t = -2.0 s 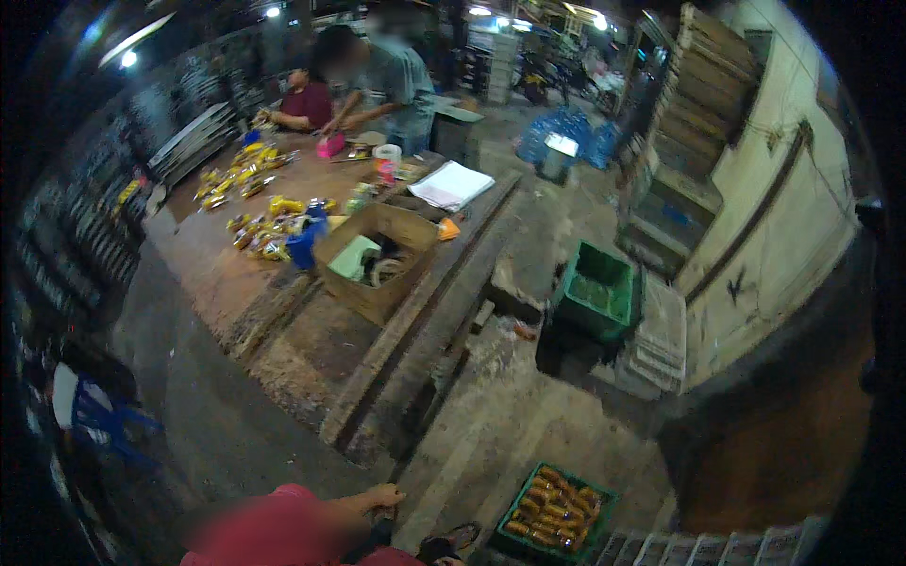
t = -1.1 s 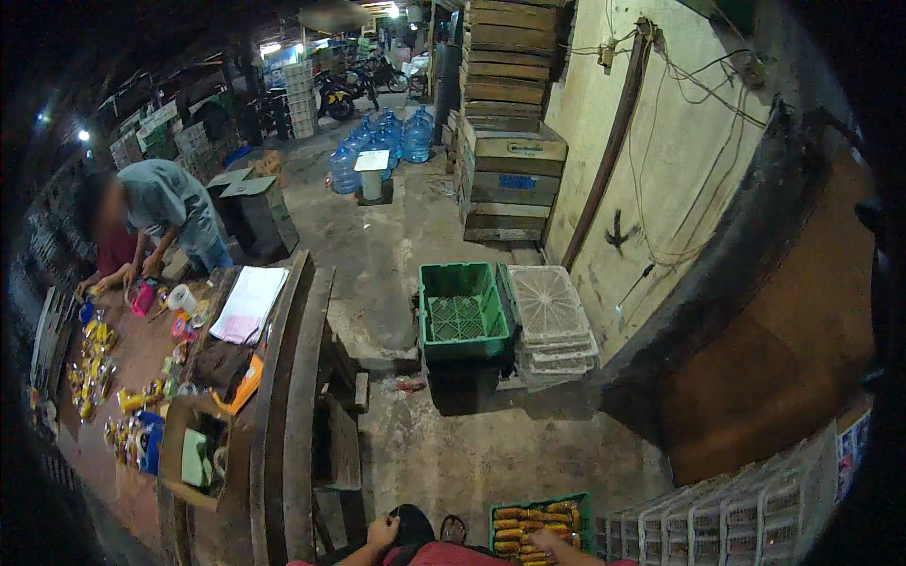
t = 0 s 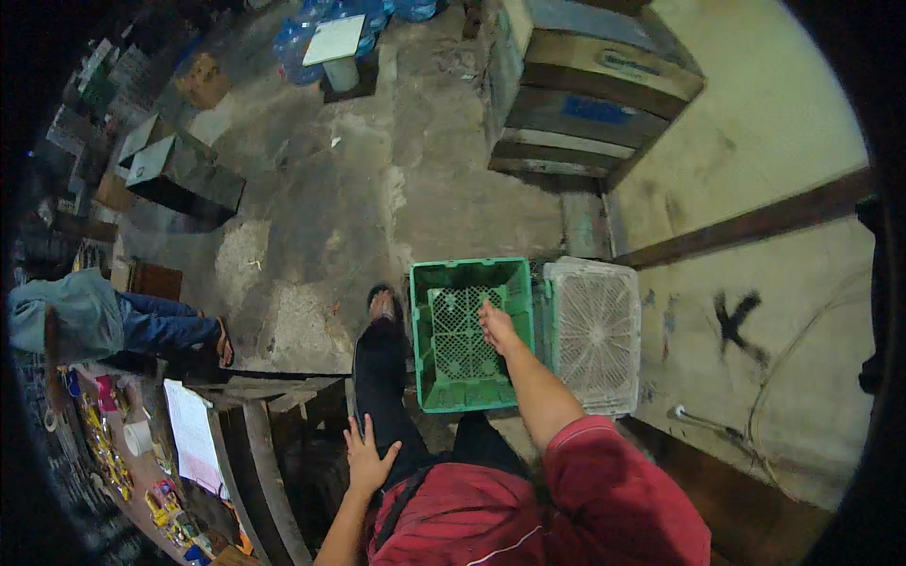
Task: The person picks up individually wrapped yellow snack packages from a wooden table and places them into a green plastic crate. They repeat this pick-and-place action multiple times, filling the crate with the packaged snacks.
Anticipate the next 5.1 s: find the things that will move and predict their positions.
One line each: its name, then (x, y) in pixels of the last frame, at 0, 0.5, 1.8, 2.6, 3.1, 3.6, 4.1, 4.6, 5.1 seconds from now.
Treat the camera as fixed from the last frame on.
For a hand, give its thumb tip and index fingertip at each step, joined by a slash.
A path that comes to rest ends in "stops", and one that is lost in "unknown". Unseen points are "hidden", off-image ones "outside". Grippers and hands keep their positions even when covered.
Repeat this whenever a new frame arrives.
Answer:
green plastic crate: (471, 335) (481, 349) (500, 332) (527, 415) (613, 433) outside outside outside outside
green plastic crate: hidden (474, 254) (474, 254) (479, 305) (530, 317) stops
left hand: (402, 445)/(366, 413) (363, 373)/(337, 343) (450, 361)/(450, 327) (441, 312)/(443, 292) (459, 546)/(465, 441) outside outside outside outside
right hand: (483, 301)/(478, 315) (470, 274)/(476, 293) (483, 342)/(473, 358) (541, 473)/(534, 479) (651, 516)/(635, 475) outside outside outside outside

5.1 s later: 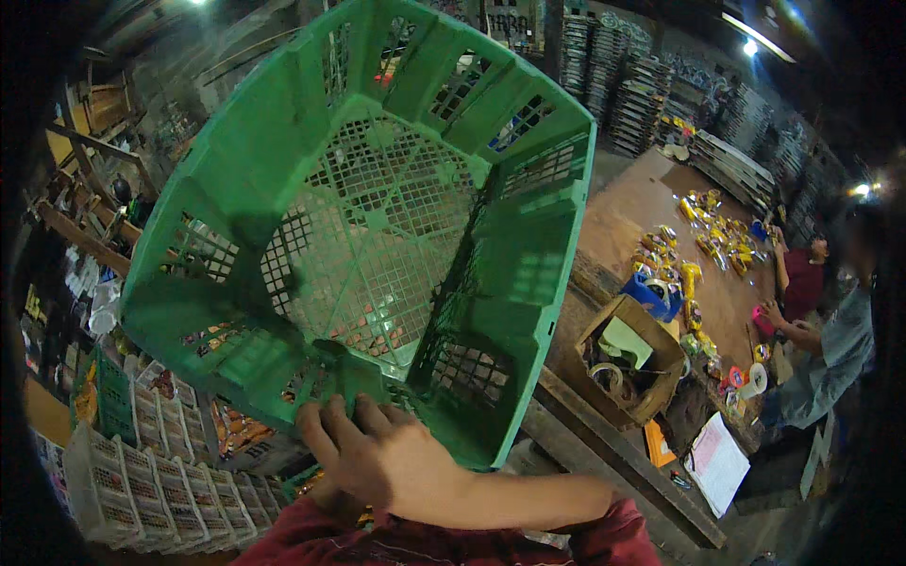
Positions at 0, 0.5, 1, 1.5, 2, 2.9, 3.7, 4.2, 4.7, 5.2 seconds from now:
green plastic crate: (368, 233) (373, 230) (467, 86) (437, 142) (482, 252) (550, 330) (542, 286) (558, 296) stops
left hand: (329, 393)/(362, 381) (332, 388)/(356, 379) (425, 23)/outside (453, 90)/(390, 50) (485, 367)/(473, 351) (470, 329)/(487, 320) (459, 263)/(488, 265) (485, 240)/(493, 258) (588, 207)/(612, 204) (671, 251)/(686, 254)
right hand: (340, 444)/(318, 398) (334, 453)/(311, 416) (513, 134)/(459, 102) (537, 172)/(483, 142) (469, 265)/(495, 264) (510, 401)/(523, 377) (414, 398)/(396, 453) (374, 307)/(393, 355) (588, 166)/(603, 204) (679, 277)/(696, 281)

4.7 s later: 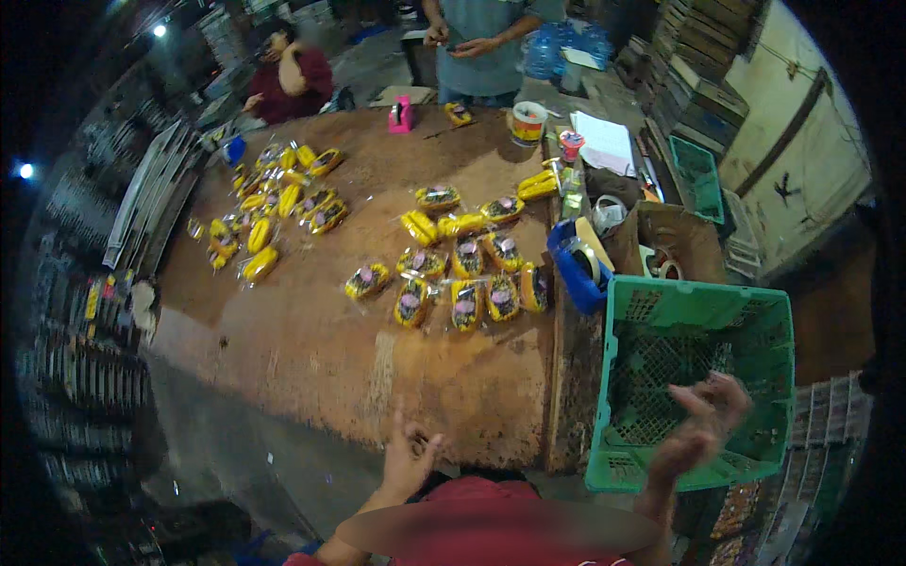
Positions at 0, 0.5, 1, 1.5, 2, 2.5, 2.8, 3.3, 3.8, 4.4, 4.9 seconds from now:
wrapped yellow snack: (367, 280) (367, 280) (367, 280) (367, 280) (371, 278) (339, 329) (344, 329) (351, 329) (351, 329) (336, 399) hidden
wrapped yellow snack: (422, 263) (422, 263) (422, 263) (422, 263) (422, 263) (422, 263) (429, 273) (382, 314) (401, 313) (339, 330) (358, 325)
wrapped yellow snack: (412, 303) (412, 303) (412, 303) (412, 303) (400, 300) (384, 321) (384, 321) (384, 321) (384, 321) (382, 356) hidden
wrapped yellow snack: (503, 297) (503, 297) (503, 297) (503, 297) (503, 297) (506, 300) (499, 290) (490, 334) (498, 348) stops
wrapped yellow snack: (534, 287) (534, 287) (534, 287) (534, 287) (534, 287) (534, 287) (534, 287) (506, 296) stops
wrapped yellow snack: (469, 256) (469, 256) (469, 256) (469, 256) (469, 256) (469, 256) (469, 256) (469, 256) (492, 296) (458, 313) (458, 313)
wrapped yellow snack: (419, 226) (419, 226) (420, 234) (375, 416) (400, 404) stops
wrapped yellow snack: (462, 224) (452, 224) (437, 363) stops
wrapped yellow snack: (538, 184) (538, 184) (538, 184) (510, 204) (463, 408) stops
left hand: (442, 437)/(396, 395) (401, 262)/(386, 235) (423, 232)/(403, 225) (386, 398)/(367, 386) (377, 294)/(358, 266) (359, 331)/(373, 306) (429, 293)/(435, 260) (394, 296)/(381, 279) (397, 315)/(390, 290) (331, 405)/(326, 385) (356, 322)/(346, 325)
right hand: (711, 443)/(683, 386) (457, 239)/(465, 206) (524, 224)/(536, 196) (515, 223)/(521, 200) (410, 323)/(434, 310) (488, 318)/(489, 282) (480, 336)/(498, 301) (488, 323)/(508, 319) (496, 328)/(510, 281) (396, 366)/(379, 343) (417, 417)/(407, 404)

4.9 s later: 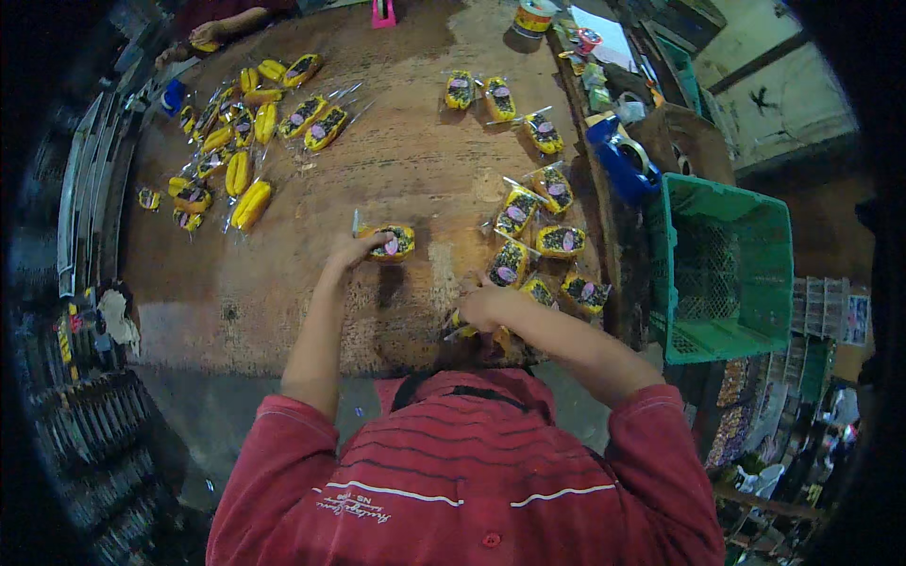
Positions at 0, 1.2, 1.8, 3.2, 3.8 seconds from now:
wrapped yellow snack: (389, 242) (482, 297) (474, 306) (662, 242) (659, 256)
wrapped yellow snack: (508, 265) (501, 264) (492, 267) (659, 215) (658, 221)
wrapped yellow snack: (467, 323) (525, 350) (541, 355) (670, 312) (677, 319)
wrapped yellow snack: (535, 294) (516, 304) (540, 307) (659, 272) (662, 286)
left hand: (391, 240)/(374, 246) (489, 310)/(503, 256) (475, 306)/(478, 260) (658, 256)/(660, 221) (685, 250)/(656, 221)
right hand: (485, 326)/(467, 315) (532, 367)/(517, 331) (545, 371)/(540, 338) (677, 329)/(670, 302) (674, 330)/(670, 314)

